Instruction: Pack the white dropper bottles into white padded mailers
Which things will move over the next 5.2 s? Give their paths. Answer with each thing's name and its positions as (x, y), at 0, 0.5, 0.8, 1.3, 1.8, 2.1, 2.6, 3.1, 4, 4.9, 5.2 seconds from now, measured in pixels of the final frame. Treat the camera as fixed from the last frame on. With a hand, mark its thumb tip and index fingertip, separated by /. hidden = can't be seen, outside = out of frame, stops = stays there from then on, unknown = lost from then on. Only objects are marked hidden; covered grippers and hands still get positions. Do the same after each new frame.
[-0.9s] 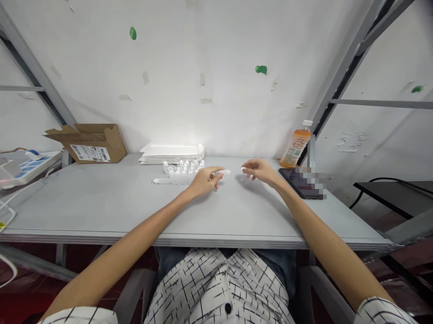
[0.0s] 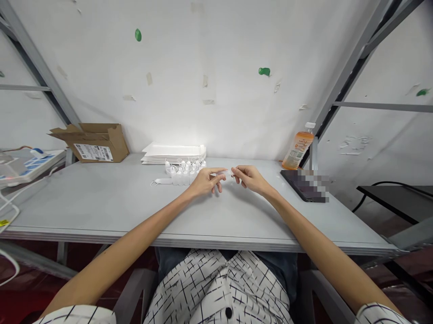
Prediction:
white dropper bottle: (225, 173) (226, 170) (226, 172) (226, 172) (227, 174) (227, 176) (224, 178) (224, 177) (224, 179) (224, 181) (227, 180)
left hand: (227, 175)/(229, 171) (227, 173)/(229, 169) (228, 175)/(230, 170) (228, 175)/(229, 170) (228, 177)/(229, 173) (227, 177)/(230, 177) (223, 174)/(222, 178) (223, 173)/(221, 177) (223, 175)/(221, 178) (223, 177)/(223, 180) (224, 181)/(225, 183)
right hand: (231, 168)/(235, 180) (231, 168)/(231, 171) (232, 165)/(233, 180) (230, 172)/(231, 175) (231, 175)/(230, 165) (226, 179)/(227, 166) (225, 171)/(227, 174) (225, 170)/(230, 185) (224, 174)/(229, 183) (232, 168)/(231, 167) (227, 172)/(226, 170)

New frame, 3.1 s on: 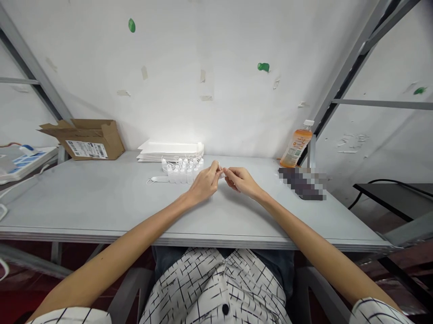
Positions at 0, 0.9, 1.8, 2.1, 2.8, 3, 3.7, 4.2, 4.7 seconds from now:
left hand: (220, 171)/(218, 175) (220, 173)/(218, 176) (221, 175)/(221, 178) (222, 179)/(223, 181) (225, 175)/(228, 166) (226, 174)/(229, 169) (226, 175)/(230, 174) (226, 175)/(229, 173) (188, 142)/(191, 145)
right hand: (222, 167)/(228, 182) (222, 172)/(226, 181) (230, 165)/(229, 164) (225, 170)/(224, 168) (232, 164)/(230, 164) (231, 165)/(229, 166) (229, 166)/(229, 171) (227, 168)/(225, 173) (223, 163)/(221, 167)

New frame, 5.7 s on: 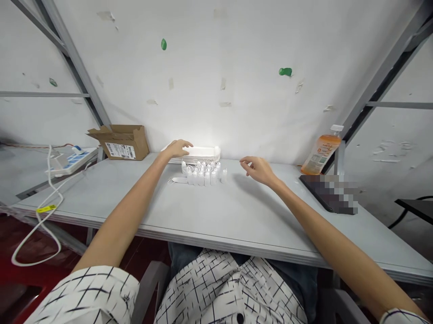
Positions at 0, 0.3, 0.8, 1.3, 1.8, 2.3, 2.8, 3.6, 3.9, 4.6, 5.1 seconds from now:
white dropper bottle: (225, 176) (225, 176) (225, 176) (225, 176) (223, 177) (282, 173) (281, 176) (275, 183) (276, 181) (278, 184) (287, 184)
white padded mailer: (196, 151) (199, 151) (199, 148) (221, 126) (234, 121) (269, 191) (261, 196) (259, 199) (259, 196) (262, 195) (263, 188)
left hand: (188, 153)/(193, 147) (192, 158)/(198, 149) (194, 143)/(195, 142) (214, 124)/(215, 127) (220, 125)/(222, 127) (260, 189)/(253, 193) (265, 201)/(261, 195) (271, 216)/(263, 198) (265, 207)/(263, 195) (260, 196)/(260, 199) (260, 191)/(262, 197)
right hand: (242, 164)/(239, 166) (256, 169)/(252, 169) (259, 169)/(255, 171) (247, 168)/(246, 168) (224, 170)/(223, 172) (284, 165)/(283, 169) (285, 167)/(287, 168) (281, 177)/(283, 179) (284, 176)/(284, 179) (291, 183)/(290, 185) (299, 181)/(298, 184)

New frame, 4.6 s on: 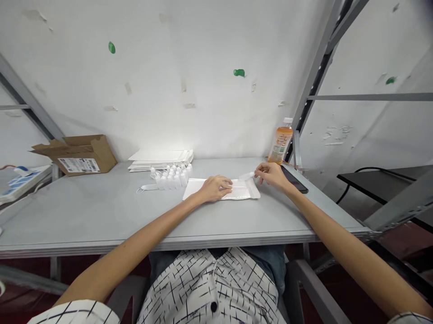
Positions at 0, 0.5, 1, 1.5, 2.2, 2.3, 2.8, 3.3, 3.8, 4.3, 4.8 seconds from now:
white dropper bottle: (246, 176) (253, 175) (255, 179) hidden hidden hidden hidden hidden hidden hidden hidden
white dropper bottle: hidden hidden hidden hidden hidden hidden (190, 168) (242, 157) (241, 175) hidden hidden
left hand: (231, 190)/(232, 192) (231, 186)/(233, 190) (229, 179)/(233, 184) (229, 180)/(233, 184) (230, 182)/(233, 186) (230, 182)/(233, 186) (229, 183)/(233, 186) (228, 180)/(232, 184) (225, 176)/(228, 179) stops
right hand: (257, 173)/(256, 175) (262, 171)/(262, 173) (260, 176)/(261, 179) (248, 185)/(248, 190) (225, 161)/(224, 163) (207, 161)/(205, 161) (193, 159)/(192, 162) (247, 147)/(249, 149) (246, 168)/(250, 169) (243, 180)/(244, 183) (247, 168)/(247, 173)

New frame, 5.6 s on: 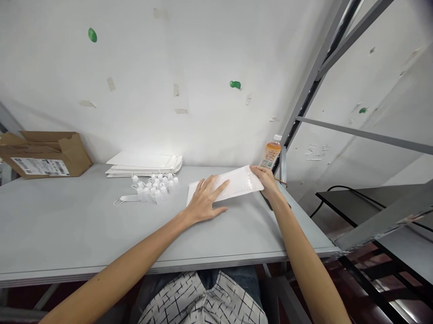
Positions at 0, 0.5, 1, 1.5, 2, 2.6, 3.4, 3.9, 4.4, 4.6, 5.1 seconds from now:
white padded mailer: (226, 185) (219, 163) (227, 174) (227, 172) (213, 167) stops
white padded mailer: (145, 160) (145, 160) (145, 160) (145, 160) (145, 160) (145, 160) (144, 162) (147, 160) (155, 137) (174, 136) (212, 184)
left hand: (227, 209)/(227, 181) (213, 185)/(209, 167) (214, 192)/(213, 174) (213, 194)/(212, 180) (213, 195)/(212, 185) (181, 160)/(184, 158) (129, 163)/(135, 165) (137, 166)/(141, 169) (135, 160)/(141, 169) (137, 161)/(143, 170) (140, 161)/(145, 170)
right hand: (247, 167)/(250, 175) (258, 156)/(237, 172) (235, 175)/(233, 181) (236, 171)/(241, 174) (225, 172)/(228, 171) (214, 176)/(214, 178) (158, 172)/(157, 164) (162, 169)/(161, 166) (177, 147)/(174, 147) (198, 143)/(193, 141) (240, 183)/(233, 180)

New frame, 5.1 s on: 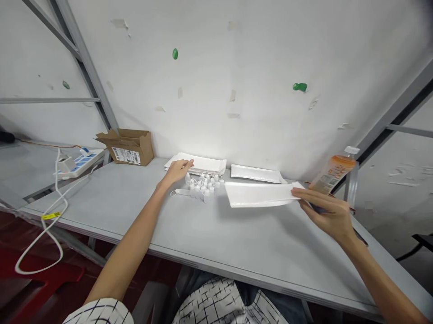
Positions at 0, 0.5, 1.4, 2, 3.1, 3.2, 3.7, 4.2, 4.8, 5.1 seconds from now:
white padded mailer: (262, 193) (253, 208) (253, 208) (253, 208) (249, 206) (248, 206) (250, 207) (248, 206) (248, 209) (244, 205)
white dropper bottle: hidden hidden (219, 183) (257, 183) (290, 195) (293, 199) hidden hidden hidden hidden
white dropper bottle: hidden hidden (222, 186) (261, 188) (269, 193) (269, 193) (269, 193) (269, 193) (273, 190) (288, 194)
left hand: (193, 160)/(194, 168) (195, 160)/(196, 167) (195, 160)/(196, 164) (209, 165)/(211, 167) (261, 211)/(262, 205) (261, 210)/(262, 205) (262, 211)/(264, 204) (263, 215)/(264, 204) (266, 217)/(264, 207) (263, 209)/(259, 201)
right hand: (300, 199)/(291, 194) (259, 190)/(256, 185) (224, 181)/(220, 184) (266, 178)/(267, 180) (300, 196)/(302, 198) (302, 198)/(306, 201) (286, 207)/(281, 209) (280, 192)/(277, 190) (282, 191)/(281, 194) (295, 193)/(299, 198)

